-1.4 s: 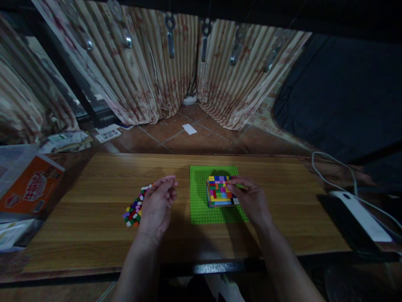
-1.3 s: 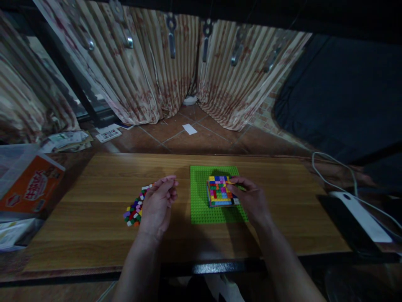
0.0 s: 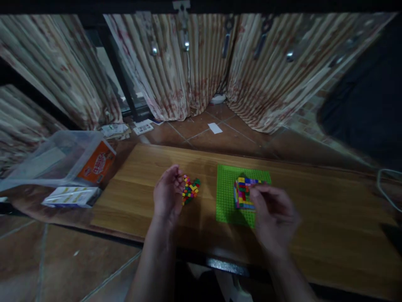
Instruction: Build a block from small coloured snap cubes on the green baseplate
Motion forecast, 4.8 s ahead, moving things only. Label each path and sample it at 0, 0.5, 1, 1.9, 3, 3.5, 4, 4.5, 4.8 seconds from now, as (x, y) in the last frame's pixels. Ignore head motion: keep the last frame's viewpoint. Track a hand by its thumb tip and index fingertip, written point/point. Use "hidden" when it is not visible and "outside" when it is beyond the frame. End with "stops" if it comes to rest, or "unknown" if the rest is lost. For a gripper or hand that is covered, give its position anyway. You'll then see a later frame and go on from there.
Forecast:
small yellow snap cube: hidden (195, 196) (195, 198) (219, 195) (262, 187) (266, 188) hidden hidden hidden
left hand: (180, 169)/(179, 168) (162, 169)/(160, 169) (162, 171)/(161, 170) (179, 172)/(179, 169) (239, 190)/(237, 189) (240, 190)/(237, 189) (240, 191)/(237, 189) (240, 192)/(239, 191) (235, 189)/(233, 188)
right hand: (253, 192)/(254, 191) (199, 199)/(196, 192) (199, 200)/(199, 199) (220, 195)/(218, 198) (265, 189)/(261, 189) (270, 187)/(266, 187) (262, 181)/(261, 183) (263, 182)/(261, 184) (286, 181)/(278, 182)

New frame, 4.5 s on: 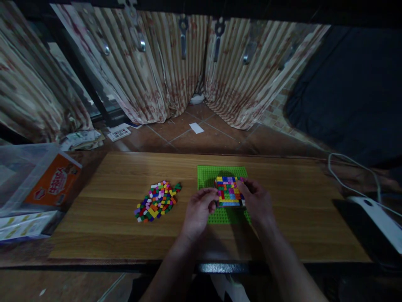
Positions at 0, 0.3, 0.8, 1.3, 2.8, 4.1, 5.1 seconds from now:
dark green snap cube: hidden hidden (175, 189) (174, 189) (193, 191) (246, 184) (245, 185)
left hand: (218, 193)/(217, 192) (212, 190)/(212, 189) (154, 180)/(152, 179) (147, 181)/(146, 180) (194, 189)/(195, 193) (207, 190)/(207, 193) (206, 191)/(207, 193)
right hand: (239, 180)/(239, 181) (258, 176)/(252, 177) (186, 201)/(178, 193) (181, 194)/(173, 189) (192, 194)/(194, 191) (247, 186)/(244, 186) (246, 184)/(243, 183)

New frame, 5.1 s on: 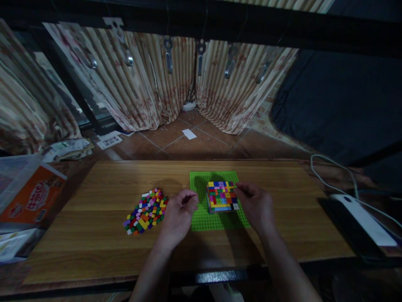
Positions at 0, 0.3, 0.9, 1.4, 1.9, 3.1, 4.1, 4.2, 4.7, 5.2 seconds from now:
dark green snap cube: hidden hidden hidden hidden (206, 200) (231, 192) (234, 191) (234, 191) (233, 191) hidden
left hand: (198, 197)/(199, 199) (200, 199)/(202, 202) (207, 202)/(210, 205) (206, 198)/(208, 201) (207, 197)/(209, 193) (211, 202)/(211, 199) (209, 205)/(211, 198) (209, 205)/(211, 198) (213, 207)/(211, 198) (214, 211)/(214, 194)
right hand: (236, 188)/(233, 187) (235, 187)/(233, 187) (234, 186)/(232, 187) (241, 183)/(239, 185) (208, 203)/(202, 197) (234, 192)/(231, 189) (233, 188)/(236, 187) (232, 188)/(236, 187) (244, 181)/(245, 184) (222, 193)/(221, 192)

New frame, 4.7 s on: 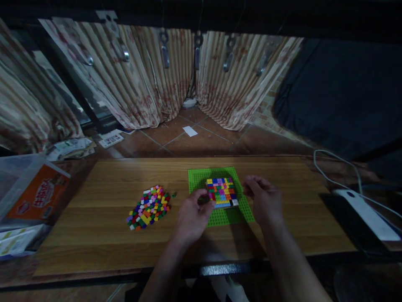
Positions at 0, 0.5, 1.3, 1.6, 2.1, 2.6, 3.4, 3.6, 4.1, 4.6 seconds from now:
dark green snap cube: (175, 195) (175, 195) (175, 195) (173, 197) (179, 203) (180, 210) hidden hidden hidden hidden
left hand: (213, 203)/(211, 195) (214, 207)/(213, 190) (131, 190)/(130, 187) (133, 190)/(133, 187) (153, 189)/(153, 185) (168, 188)/(167, 185) (109, 195)/(106, 193) (105, 197)/(102, 195) (97, 200)/(93, 198) (93, 200)/(91, 199)
right hand: (244, 177)/(245, 180) (221, 189)/(221, 188) (175, 207)/(169, 202) (175, 199)/(169, 199) (175, 207)/(174, 209) (182, 214)/(175, 212) (178, 211)/(173, 209) (172, 214)/(168, 209) (164, 214)/(161, 210) (151, 227)/(149, 223)

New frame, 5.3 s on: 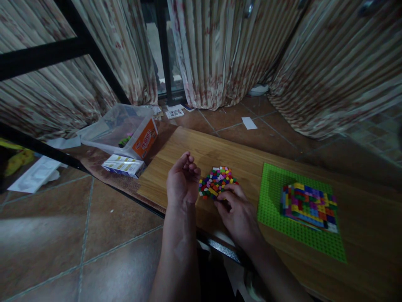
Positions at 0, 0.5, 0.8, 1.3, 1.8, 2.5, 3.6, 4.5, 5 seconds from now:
long yellow brick: (213, 192) (212, 192) (213, 191) (232, 182) (247, 185) (248, 190) (257, 181) (320, 201) (319, 198)
left hand: (189, 156)/(188, 154) (189, 155)/(188, 154) (189, 156)/(189, 154) (218, 157)/(215, 159) (252, 176)/(251, 181) (252, 181)/(251, 188) (259, 181)/(254, 176) (306, 203)/(308, 197) (306, 211)/(315, 196)
right hand: (218, 201)/(216, 200) (214, 198)/(213, 193) (218, 196)/(214, 195) (241, 179)/(234, 185) (255, 176)/(246, 187) (257, 179)/(246, 190) (261, 185)/(253, 181) (330, 205)/(321, 203) (323, 200)/(324, 198)

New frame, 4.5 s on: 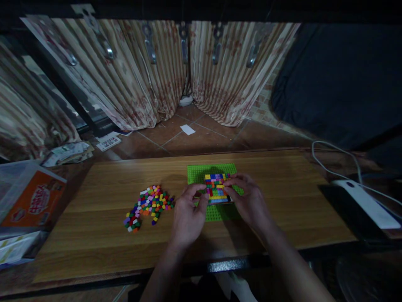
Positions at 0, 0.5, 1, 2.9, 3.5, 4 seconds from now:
left hand: (208, 195)/(209, 189) (214, 199)/(216, 184) (214, 200)/(215, 185) (182, 224)/(194, 231) (171, 223)/(184, 236) (180, 218)/(194, 228)
right hand: (226, 186)/(223, 187) (220, 185)/(223, 182) (220, 183)/(229, 180) (150, 232)/(148, 227) (135, 232)/(135, 232) (147, 224)/(147, 226)

